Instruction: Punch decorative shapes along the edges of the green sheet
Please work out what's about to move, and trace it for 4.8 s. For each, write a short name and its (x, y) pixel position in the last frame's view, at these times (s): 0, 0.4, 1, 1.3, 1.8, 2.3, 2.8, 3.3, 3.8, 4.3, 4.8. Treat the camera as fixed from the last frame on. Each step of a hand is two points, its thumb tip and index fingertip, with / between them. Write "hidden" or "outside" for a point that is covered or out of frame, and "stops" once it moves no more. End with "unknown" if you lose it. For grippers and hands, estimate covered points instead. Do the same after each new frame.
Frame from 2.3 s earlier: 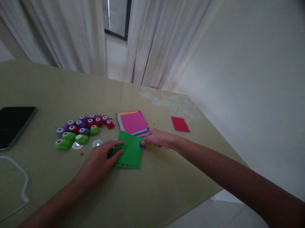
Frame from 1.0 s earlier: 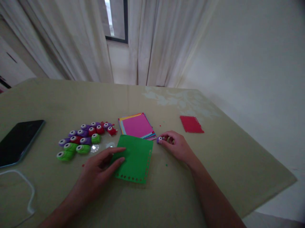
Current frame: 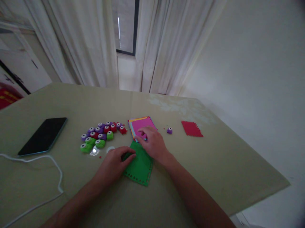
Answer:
green paper sheet: (140, 164) (138, 164) (134, 157) (135, 157) (137, 156) (136, 156) (137, 156) (137, 156) (138, 154) (139, 156) (138, 158)
red craft punch: (123, 130) (128, 128) (159, 149) (156, 149) (154, 148) (154, 148) (154, 147) (154, 147) (154, 147) (155, 146) (153, 148)
left hand: (135, 155)/(136, 155) (131, 152)/(132, 143) (131, 148)/(126, 155) (133, 149)/(127, 156) (133, 149)/(128, 156) (133, 150)/(129, 155) (133, 150)/(130, 154) (133, 150)/(130, 154) (134, 149)/(131, 153) (135, 150)/(131, 154) (135, 152)/(132, 155)
right hand: (136, 136)/(138, 133) (126, 129)/(127, 125) (157, 152)/(157, 148) (157, 152)/(154, 148) (155, 151)/(152, 146) (155, 152)/(152, 146) (155, 151)/(153, 145) (156, 151)/(152, 145) (156, 150)/(152, 144) (155, 148)/(154, 143) (153, 150)/(150, 145)

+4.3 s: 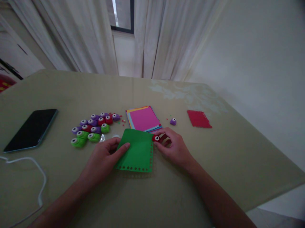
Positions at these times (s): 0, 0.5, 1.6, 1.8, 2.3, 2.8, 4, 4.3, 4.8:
red craft punch: (156, 139) (153, 142) (152, 142) (153, 142) (153, 143) stops
left hand: (132, 146)/(129, 148) (132, 147)/(130, 149) (131, 146)/(128, 138) (131, 146)/(128, 137) (131, 145)/(128, 137) (131, 146)/(128, 138) (131, 145)/(130, 138) (131, 145)/(130, 137) (131, 145)/(131, 142)
right hand: (156, 142)/(154, 136) (153, 144)/(150, 139) (152, 142)/(149, 141) (153, 143)/(150, 142) (152, 143)/(150, 142) (153, 144)/(150, 142) (150, 142)/(157, 144) stops

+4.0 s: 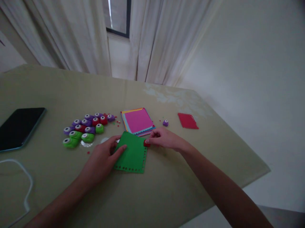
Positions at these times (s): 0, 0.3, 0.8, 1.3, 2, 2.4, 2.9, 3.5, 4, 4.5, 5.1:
green paper sheet: (132, 153) (132, 153) (132, 153) (132, 153) (132, 153) (131, 152) (129, 148) (133, 156) (133, 161) (131, 155) (129, 149)
red craft punch: (147, 143) (147, 143) (147, 144) (147, 144) (147, 143) (147, 139) (161, 131) (163, 127) (164, 125) stops
green craft punch: (100, 129) (100, 129) (100, 129) (100, 129) (100, 129) (100, 129) (100, 129) (100, 129) (101, 128) (131, 118) (150, 136)
left hand: (127, 144)/(125, 138) (127, 144)/(125, 137) (127, 144)/(126, 142) (127, 145)/(127, 144) (127, 145)/(126, 143) (126, 144)/(124, 146) (125, 142)/(115, 147) (128, 147)/(124, 153) (126, 147)/(122, 154) (126, 145)/(124, 150) (123, 141)/(122, 141)
right hand: (145, 142)/(151, 143) (144, 142)/(155, 142) (146, 143)/(153, 143) (145, 143)/(154, 144) (145, 142)/(155, 146) (147, 142)/(145, 136) (160, 133)/(161, 131) (156, 124)/(156, 121) (94, 131)/(96, 124) (130, 122)/(126, 117) (149, 138)/(147, 133)

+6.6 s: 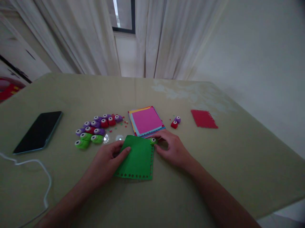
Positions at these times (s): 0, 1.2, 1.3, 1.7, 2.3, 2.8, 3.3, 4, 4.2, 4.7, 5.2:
green craft punch: (153, 142) (153, 142) (153, 142) (154, 142) (154, 143) (153, 143) (153, 142) (153, 142) (153, 142) (153, 141) (161, 141)
right hand: (157, 145)/(150, 139) (155, 143)/(150, 139) (155, 142)/(152, 138) (155, 136)/(156, 138) (151, 138)/(155, 140) (151, 139)/(155, 140) (152, 140)/(156, 140) (152, 141)/(157, 140) (152, 140)/(157, 139) (152, 140)/(155, 138) (163, 145)/(163, 141)

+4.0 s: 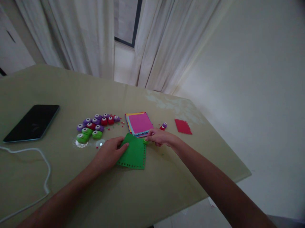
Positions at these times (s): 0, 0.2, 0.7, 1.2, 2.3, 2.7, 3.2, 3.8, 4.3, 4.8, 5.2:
green paper sheet: (132, 152) (133, 152) (132, 152) (131, 152) (136, 153) (139, 161) (133, 142) (127, 147) (130, 140) stops
green craft punch: (145, 141) (145, 141) (145, 140) (152, 140) (160, 130) stops
purple craft punch: (117, 118) (117, 118) (117, 118) (117, 118) (117, 118) (117, 118) (117, 118) (122, 113) (150, 139) stops
left hand: (129, 143)/(127, 147) (128, 143)/(127, 147) (128, 143)/(127, 146) (129, 144)/(124, 148) (133, 143)/(126, 150) (136, 150)/(125, 160) (126, 134)/(125, 135) (122, 140)/(117, 125) (124, 137)/(120, 142) (128, 139)/(123, 144) (128, 138)/(123, 143)
right hand: (144, 140)/(149, 139) (145, 140)/(149, 139) (145, 139)/(147, 138) (153, 144)/(153, 141) (158, 133)/(160, 130) (155, 132)/(157, 129) (143, 130)/(144, 133) (121, 116)/(122, 114) (150, 143)/(148, 137) stops

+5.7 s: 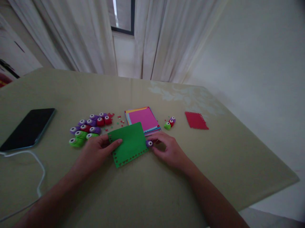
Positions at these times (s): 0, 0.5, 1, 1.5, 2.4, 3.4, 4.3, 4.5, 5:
purple craft punch: (150, 144) (147, 146) (147, 147) (147, 148) (146, 150) stops
left hand: (124, 140)/(122, 144) (125, 144)/(123, 135) (126, 143)/(124, 133) (126, 143)/(125, 138) stops
right hand: (153, 147)/(146, 141) (152, 148)/(145, 142) (150, 150)/(145, 144) (150, 152)/(147, 147) (149, 153)/(146, 148) (150, 154)/(146, 148) (150, 155)/(146, 150) (149, 153)/(147, 147) (147, 149)/(150, 148)

